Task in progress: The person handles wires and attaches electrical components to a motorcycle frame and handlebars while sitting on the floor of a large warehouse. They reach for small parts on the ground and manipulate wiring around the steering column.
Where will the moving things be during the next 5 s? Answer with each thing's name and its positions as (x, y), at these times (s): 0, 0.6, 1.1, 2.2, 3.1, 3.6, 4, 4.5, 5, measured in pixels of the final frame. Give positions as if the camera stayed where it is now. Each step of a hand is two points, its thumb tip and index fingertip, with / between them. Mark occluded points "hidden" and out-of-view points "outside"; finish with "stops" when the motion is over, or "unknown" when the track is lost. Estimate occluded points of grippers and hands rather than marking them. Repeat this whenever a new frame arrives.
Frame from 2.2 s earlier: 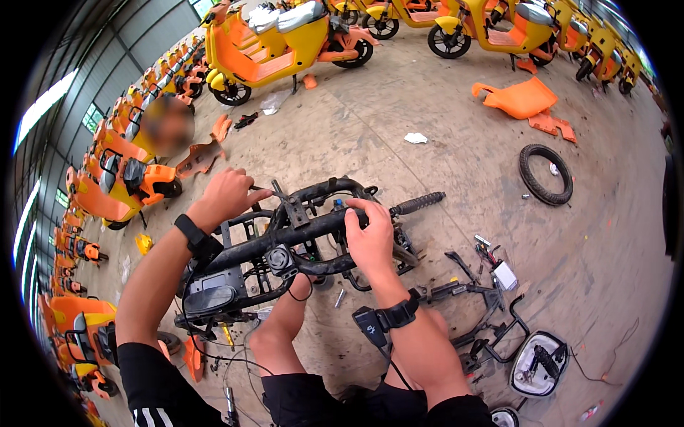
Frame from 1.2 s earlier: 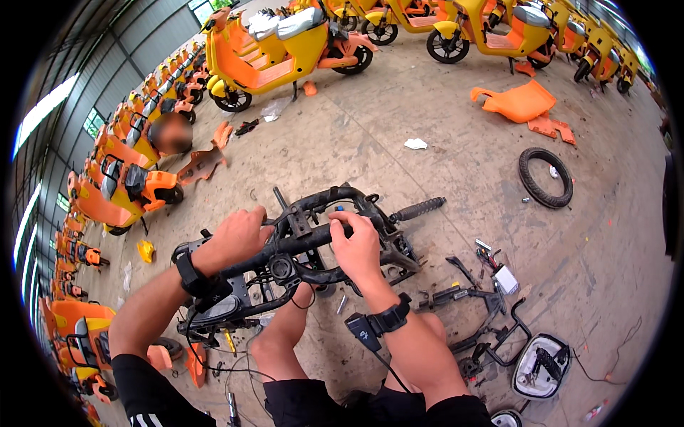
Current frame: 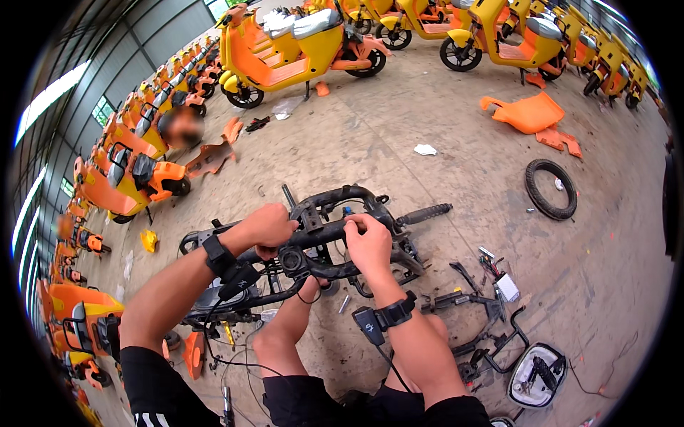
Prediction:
black scooter frame: (291, 248) (287, 258) (275, 247) (273, 251) (290, 245) (291, 247) (288, 250) (291, 247) (298, 242)
metal wrench: hidden (301, 249) hidden hidden (314, 178) (319, 172) (297, 197) stops
left hand: (297, 223)/(276, 238) (310, 224)/(302, 244) (326, 217)/(332, 236) (349, 188)/(368, 190) (311, 143)/(319, 138) (308, 184)/(316, 180) (284, 195)/(283, 194) (291, 209)/(293, 203) (299, 210)/(304, 202)
right hand: (352, 222)/(350, 219) (353, 221)/(351, 221) (362, 216)/(357, 216) (400, 213)/(396, 209) (389, 220)/(387, 217) (391, 220)/(389, 217) (392, 218)/(390, 215) (388, 216)/(386, 214) (379, 215)/(375, 213)

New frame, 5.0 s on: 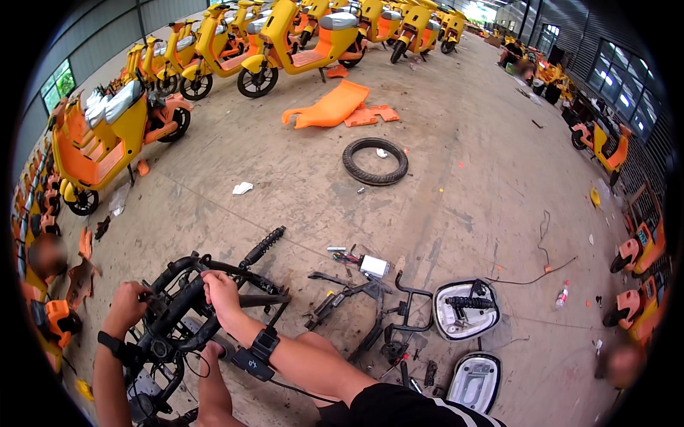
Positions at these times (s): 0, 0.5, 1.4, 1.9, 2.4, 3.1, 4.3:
left hand: (148, 303)/(149, 294) (148, 302)/(145, 297) (145, 301)/(144, 296) (142, 300)/(140, 298) (144, 296)/(136, 295) (148, 293)/(139, 297) (145, 303)/(132, 301)

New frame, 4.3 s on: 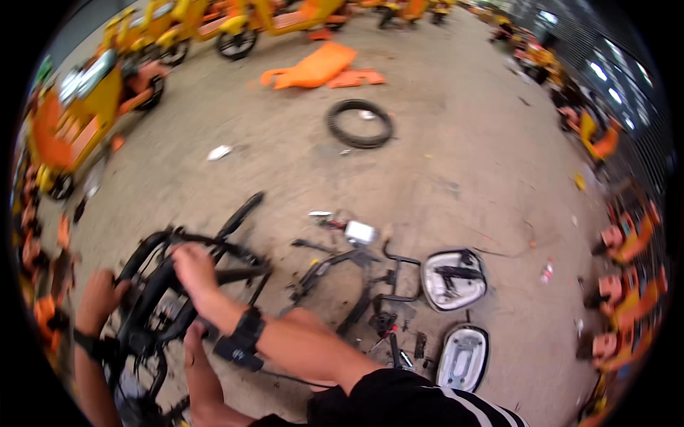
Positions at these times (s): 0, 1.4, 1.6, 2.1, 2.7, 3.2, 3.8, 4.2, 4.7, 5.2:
black scooter frame: (139, 326) (140, 321) (139, 324) (143, 319) (144, 313) (136, 332) (135, 330) (133, 324) (136, 325) (132, 341)
metal wrench: hidden hidden hidden (164, 283) (145, 264) hidden outside outside outside outside
left hand: (126, 281)/(112, 280) (123, 271)/(118, 274) (126, 273)/(121, 285) (139, 268)/(143, 284) (128, 256)/(135, 267) unknown
right hand: (180, 249)/(176, 249) (193, 245)/(190, 244) (193, 243)/(190, 242) (193, 245)/(190, 242) (192, 245)/(188, 245) (182, 240)/(178, 238) (165, 261)/(166, 257) (135, 258)/(142, 248) (144, 249)/(143, 241) (136, 267)/(140, 259)

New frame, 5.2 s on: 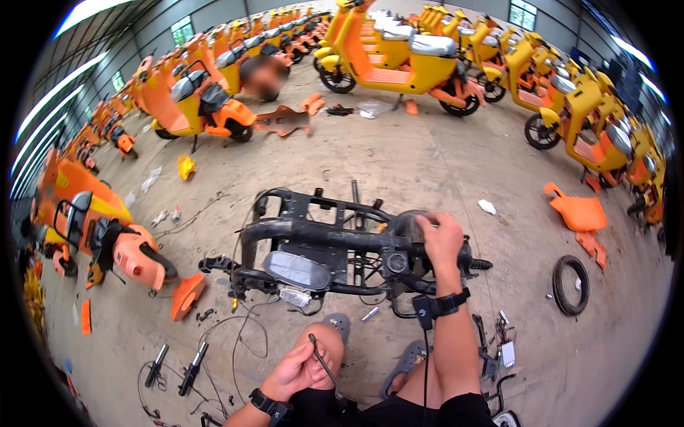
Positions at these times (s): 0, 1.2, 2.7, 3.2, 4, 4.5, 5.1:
black scooter frame: (342, 241) (363, 244) (352, 242) (353, 244) (356, 244) (376, 246) (387, 248)
metal wrench: (325, 366) (309, 357) (317, 368) (320, 368) (302, 367) (352, 262) (405, 203)
left hand: (308, 343)/(318, 355) (303, 342)/(304, 355) (301, 344)/(314, 356) (300, 345)/(314, 357) (301, 344)/(312, 358) (360, 275)/(358, 268) (404, 208)/(406, 206)
right hand: (421, 219)/(428, 218) (407, 219)/(410, 218) (417, 215)/(420, 214) (422, 216)/(424, 209) (453, 208)/(450, 204) (489, 229)/(485, 223) (481, 228)/(476, 222)

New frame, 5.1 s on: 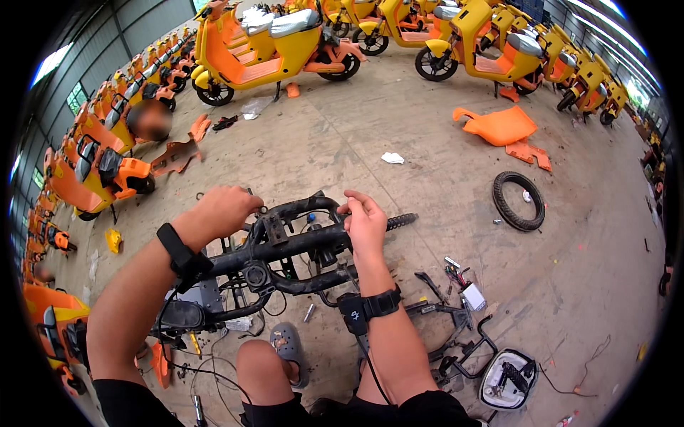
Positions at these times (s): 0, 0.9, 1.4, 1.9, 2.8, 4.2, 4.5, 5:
black scooter frame: (254, 259) (252, 257) (245, 253) (248, 253) (256, 259) (239, 260) (240, 260) (253, 257)
metal wrench: (252, 208) hidden hidden hidden hidden hidden (306, 208) (303, 178)
left hand: (252, 214)/(257, 210) (271, 223)/(265, 214) (260, 216)/(252, 213) (263, 215)/(264, 205) (261, 237)/(265, 220) (316, 218)/(279, 220) (319, 204)/(310, 200) (310, 171)/(316, 166)
right hand: (352, 198)/(345, 193) (347, 194)/(341, 188) (338, 195)/(332, 190) (341, 195)/(334, 191) (357, 192)/(350, 187) (387, 193)/(381, 187) (388, 196)/(382, 190) (373, 198)/(372, 186)

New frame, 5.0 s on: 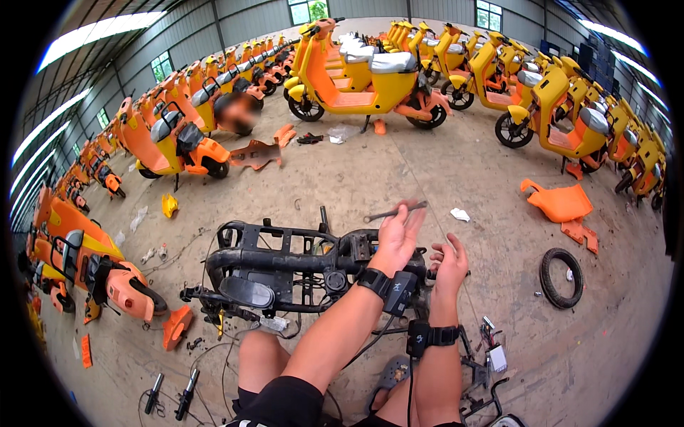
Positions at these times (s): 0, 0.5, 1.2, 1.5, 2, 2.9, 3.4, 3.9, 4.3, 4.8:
metal wrench: (395, 211) (429, 244) (438, 270) (439, 274) (439, 279) (444, 275) (443, 274) (440, 276) (438, 277) (426, 275)
left hand: (403, 207)/(408, 204) (445, 258)/(443, 261) (352, 235)/(353, 230) (353, 237)/(357, 230) (356, 240)/(352, 238) (358, 243)/(354, 240) (359, 246)/(357, 242) (360, 242)/(358, 240) (362, 240)/(359, 238) (412, 380)/(418, 365)
right hand: (449, 243)/(450, 233) (460, 247)/(454, 235) (469, 260)/(468, 249) (469, 259)/(466, 249) (470, 259)/(467, 250) (471, 259)/(468, 249) (470, 257)/(468, 248) (468, 257)/(465, 249) (471, 258)/(467, 250) (463, 254)/(460, 246)

